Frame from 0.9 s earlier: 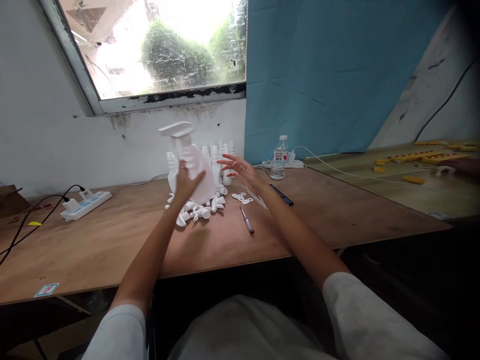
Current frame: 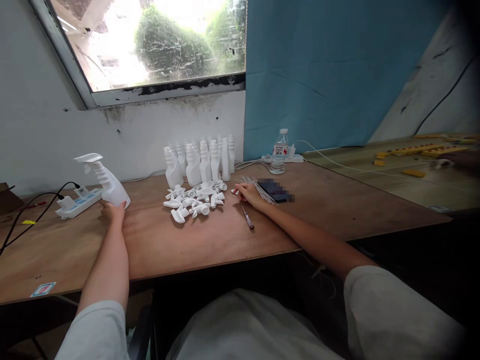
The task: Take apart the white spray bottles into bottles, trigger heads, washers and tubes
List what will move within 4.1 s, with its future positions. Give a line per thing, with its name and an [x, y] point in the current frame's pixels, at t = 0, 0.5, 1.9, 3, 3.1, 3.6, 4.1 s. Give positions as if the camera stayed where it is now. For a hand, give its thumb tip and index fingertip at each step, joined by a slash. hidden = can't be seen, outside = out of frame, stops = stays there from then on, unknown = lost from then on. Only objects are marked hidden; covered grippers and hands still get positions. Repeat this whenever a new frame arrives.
white trigger head: hidden hidden [204, 217] [223, 214] stops
left hand: [123, 202]/[109, 202] [123, 195]/[103, 196] [212, 219]/[203, 214] [232, 220]/[231, 214] [232, 220]/[230, 214] [230, 219]/[231, 211] [231, 221]/[226, 209]
right hand: [233, 186]/[232, 187] [234, 186]/[234, 186] [244, 191]/[244, 188] [230, 198]/[230, 198] [229, 205]/[229, 205] [227, 210]/[231, 213] [225, 210]/[230, 215]

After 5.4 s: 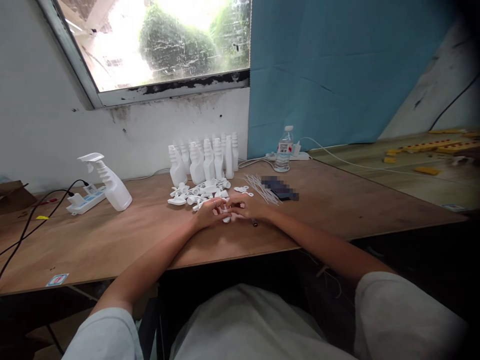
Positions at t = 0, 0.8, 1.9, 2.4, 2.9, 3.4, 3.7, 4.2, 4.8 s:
left hand: [231, 216]/[224, 211] [225, 212]/[229, 202] [225, 214]/[225, 206] [226, 214]/[226, 204] [228, 214]/[226, 211] [228, 214]/[226, 211] [228, 214]/[226, 211] [228, 214]/[227, 210] [228, 214]/[224, 213]
right hand: [229, 209]/[229, 212] [234, 207]/[230, 208] [236, 212]/[222, 211] [243, 188]/[235, 187] [256, 189]/[260, 188] [242, 174]/[245, 180] [235, 181]/[235, 183] [233, 184]/[232, 186] [223, 199]/[229, 205]

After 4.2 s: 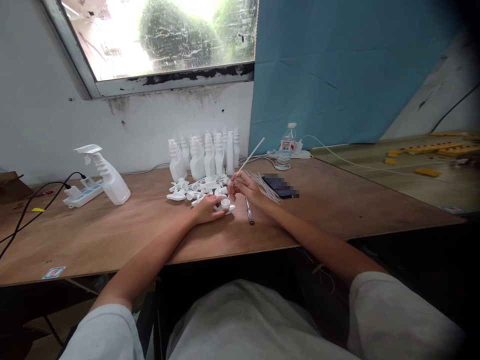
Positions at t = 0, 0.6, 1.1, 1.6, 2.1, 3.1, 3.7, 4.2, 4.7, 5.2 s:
white trigger head: [226, 205] [225, 205] [223, 199] [230, 186] [233, 180] [286, 142] [290, 115] [256, 111] [227, 144] [224, 145]
white plastic bottle: [177, 162] [177, 162] [177, 162] [177, 162] [178, 159] [184, 166] [199, 166] [215, 174] [227, 186] [227, 189]
thin translucent tube: [248, 159] hidden hidden [257, 231] [258, 221] [237, 152] [243, 139] [240, 139] hidden hidden
left hand: [228, 211]/[227, 207] [227, 211]/[223, 209] [226, 205]/[221, 203] [221, 193]/[225, 182] [182, 170]/[173, 165] [176, 173]/[175, 163] [195, 179]/[191, 165] [205, 186]/[202, 171] [221, 197]/[217, 183] [225, 141]/[222, 137]
right hand: [235, 181]/[233, 183] [223, 195]/[229, 202] [228, 187]/[225, 190] [229, 185]/[227, 189] [237, 181]/[236, 184] [274, 147]/[274, 148] [280, 126]/[274, 128] [249, 127]/[248, 124] [224, 157]/[225, 153] [223, 156]/[220, 153]

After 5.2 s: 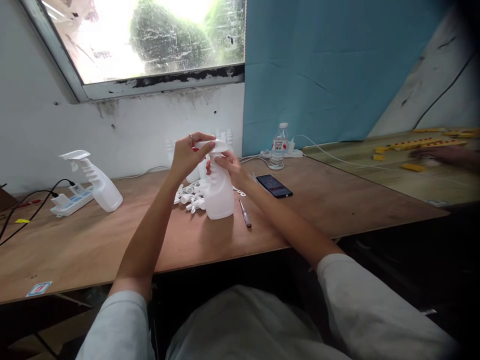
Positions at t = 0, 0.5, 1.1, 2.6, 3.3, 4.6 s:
white trigger head: [215, 147] [215, 148] [213, 147] [221, 148] [92, 145] [94, 156]
white plastic bottle: [219, 193] [219, 193] [217, 194] [225, 193] [119, 176] [115, 186]
left hand: [215, 143]/[213, 139] [214, 145]/[210, 145] [213, 146]/[210, 145] [232, 197]/[225, 185] [130, 176]/[111, 173] [133, 193]/[94, 185]
right hand: [215, 158]/[212, 155] [207, 161]/[212, 149] [205, 160]/[211, 157] [208, 162]/[216, 164] [233, 170]/[234, 179] [225, 186]/[228, 191]

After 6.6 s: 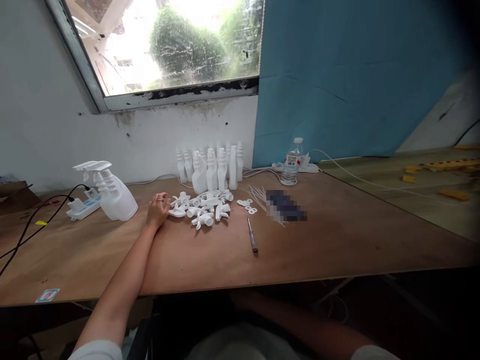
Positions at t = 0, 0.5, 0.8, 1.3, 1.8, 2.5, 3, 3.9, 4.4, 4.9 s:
white trigger head: [204, 220] [204, 220] [204, 220] [205, 215] [208, 218] [213, 222] stops
small white washer: hidden hidden hidden hidden hidden [232, 196] [218, 209] [218, 211] stops
left hand: [169, 201]/[168, 196] [173, 199]/[172, 195] [182, 206]/[183, 204] [209, 223]/[215, 212] [210, 217]/[216, 214] [213, 224]/[216, 213] [220, 219]/[220, 211] [217, 218]/[220, 213] [216, 217]/[221, 215] [216, 221]/[214, 212]

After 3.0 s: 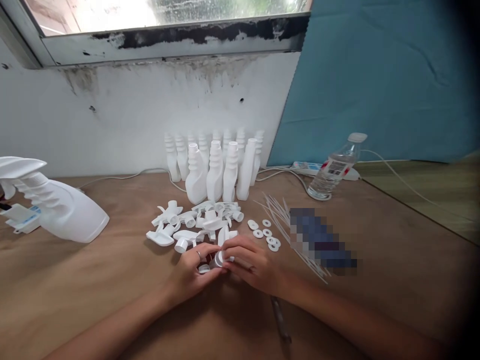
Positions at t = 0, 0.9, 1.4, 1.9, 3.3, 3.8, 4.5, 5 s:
thin translucent tube: hidden hidden hidden hidden hidden hidden [267, 241] [264, 210]
left hand: [222, 269]/[223, 252] [218, 270]/[223, 262] [216, 268]/[224, 265] [215, 270]/[213, 256] [216, 274]/[224, 263] [215, 275]/[223, 261] [217, 275]/[226, 255] [217, 275]/[227, 251]
right hand: [227, 263]/[225, 261] [225, 272]/[218, 265] [225, 269]/[219, 260] [224, 273]/[218, 259] [281, 227]/[292, 233] [286, 229]/[288, 235] [265, 249]/[263, 247] [239, 244]/[234, 249]

